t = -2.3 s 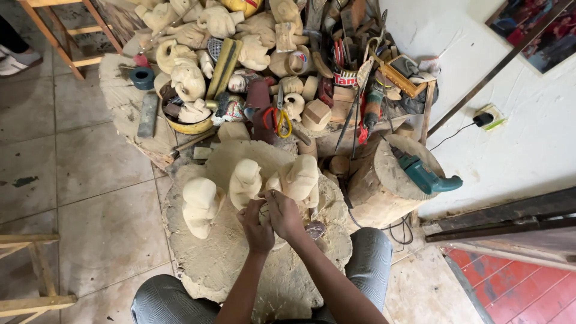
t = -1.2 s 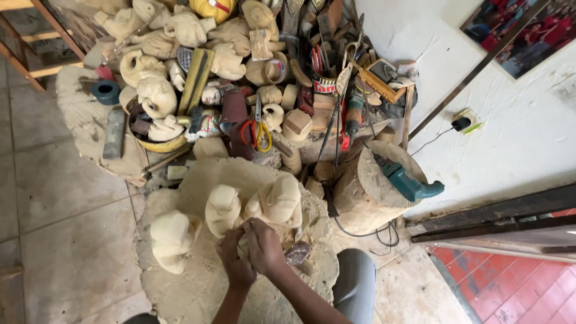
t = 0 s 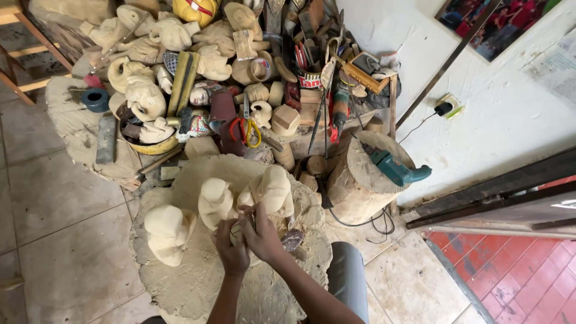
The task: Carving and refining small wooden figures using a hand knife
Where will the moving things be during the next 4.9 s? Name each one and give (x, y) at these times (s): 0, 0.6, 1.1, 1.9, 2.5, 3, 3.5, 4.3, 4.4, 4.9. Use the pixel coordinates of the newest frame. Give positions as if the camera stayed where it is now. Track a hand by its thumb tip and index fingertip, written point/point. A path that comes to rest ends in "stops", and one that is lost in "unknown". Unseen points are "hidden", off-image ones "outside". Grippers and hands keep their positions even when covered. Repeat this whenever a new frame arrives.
folded brown sandpaper with pale backing: (247, 212) (246, 213) (255, 221) (258, 228) (249, 213) (248, 214) (258, 231) hidden hidden hidden
right hand: (241, 216)/(244, 214) (246, 220)/(240, 208) (254, 225)/(248, 208) (258, 230)/(246, 231) (247, 207)/(235, 208) (245, 212)/(236, 218) (247, 207)/(238, 206) (255, 225)/(248, 213) (257, 223)/(249, 208) (251, 207)/(239, 201)

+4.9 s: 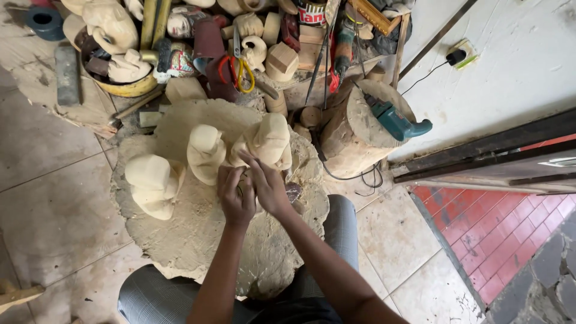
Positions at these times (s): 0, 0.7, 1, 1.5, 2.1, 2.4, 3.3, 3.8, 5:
pale wooden figure with black marks on its head: (244, 187) (247, 182) (244, 189) (245, 188) (248, 185) (249, 183) (244, 192) (244, 195) (231, 200)
folded brown sandpaper with pale backing: hidden (268, 188) (271, 185) (275, 179) (281, 171) (294, 199) (308, 207) (311, 225) (291, 251)
left hand: (247, 176)/(248, 169) (247, 177)/(247, 169) (247, 177)/(249, 170) (245, 176)/(249, 171) (252, 175)/(251, 169) (247, 176)/(250, 171) (260, 188)/(256, 168) (244, 189)/(239, 164) (183, 191)/(187, 173)
right hand: (251, 158)/(236, 151) (261, 180)/(251, 189) (251, 162)/(237, 153) (258, 172)/(245, 163) (263, 164)/(249, 152) (269, 196)/(263, 177) (290, 179)/(281, 179) (296, 190)/(284, 190) (277, 199)/(273, 184)

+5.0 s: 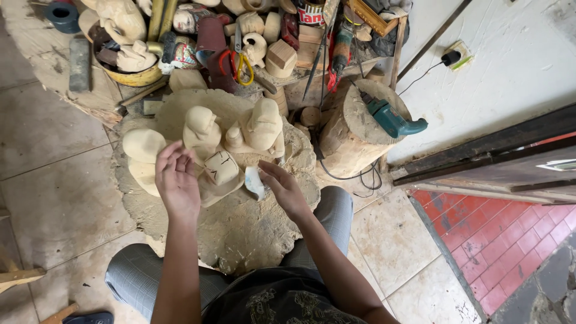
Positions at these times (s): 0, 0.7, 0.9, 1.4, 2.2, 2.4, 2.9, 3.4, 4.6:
pale wooden figure with black marks on its head: (220, 176) (220, 176) (220, 176) (220, 176) (220, 176) (220, 176) (223, 173) (233, 173) (229, 174)
left hand: (172, 159)/(176, 143) (159, 173)/(171, 185) (168, 174)/(172, 143) (237, 200)/(204, 145) (230, 199)/(191, 173) (232, 197)/(195, 148) (219, 182)/(204, 149) (248, 188)/(216, 146) (240, 185)/(208, 144)
right hand: (262, 175)/(260, 162) (251, 179)/(260, 171) (243, 186)/(261, 137) (234, 203)/(250, 136) (243, 189)/(261, 154) (236, 196)/(244, 140) (229, 179)/(221, 143) (238, 161)/(238, 142) (258, 194)/(261, 195)

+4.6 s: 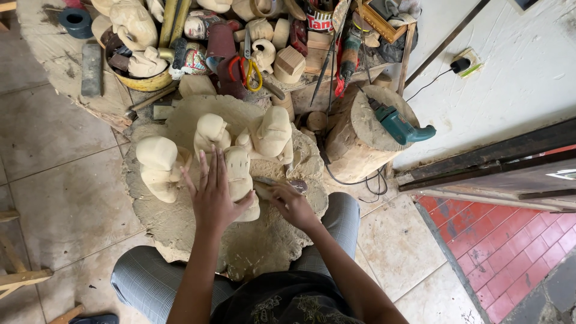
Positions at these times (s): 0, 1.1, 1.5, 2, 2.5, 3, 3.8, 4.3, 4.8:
pale wooden figure with black marks on its head: (239, 180) (247, 183) (229, 195) (219, 198) (215, 195) stops
folded brown sandpaper with pale backing: (268, 194) (266, 168) (269, 173) (264, 167) (248, 149) (253, 157) (247, 154) (248, 150) (242, 147)
left hand: (251, 192)/(221, 151) (264, 186)/(237, 159) (242, 203)/(232, 179) (246, 196)/(238, 182) (241, 184)/(238, 181) (245, 181)/(239, 181) (240, 178)/(239, 178) stops
right hand: (267, 201)/(271, 201) (248, 162)/(246, 152) (260, 172)/(259, 165) (259, 183)/(255, 174) (256, 183)/(248, 171) (265, 173)/(258, 175) (246, 175)/(247, 170) (246, 167)/(244, 169) (242, 163)/(243, 174)

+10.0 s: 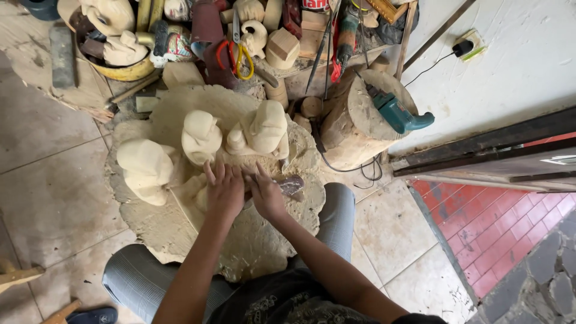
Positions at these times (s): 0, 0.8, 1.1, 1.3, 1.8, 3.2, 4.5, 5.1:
pale wooden figure with black marks on its head: (205, 193) (205, 194) (204, 190) (205, 193) (205, 194) (215, 191) (245, 167) (238, 178)
folded brown sandpaper with pale backing: (252, 182) (252, 184) (245, 168) (255, 185) (254, 187) (275, 184) (269, 167) (253, 152)
left hand: (236, 183)/(235, 176) (236, 184)/(234, 176) (233, 184)/(235, 175) (234, 184)/(234, 175) (235, 183)/(234, 176) (251, 194)/(229, 178) (253, 176)/(232, 147) (259, 184)/(223, 181)
right hand: (248, 178)/(243, 167) (248, 183)/(242, 171) (238, 167)/(241, 159) (248, 184)/(247, 172) (250, 185)/(244, 171) (274, 176)/(267, 188) (261, 143)/(251, 149) (244, 150)/(239, 150)

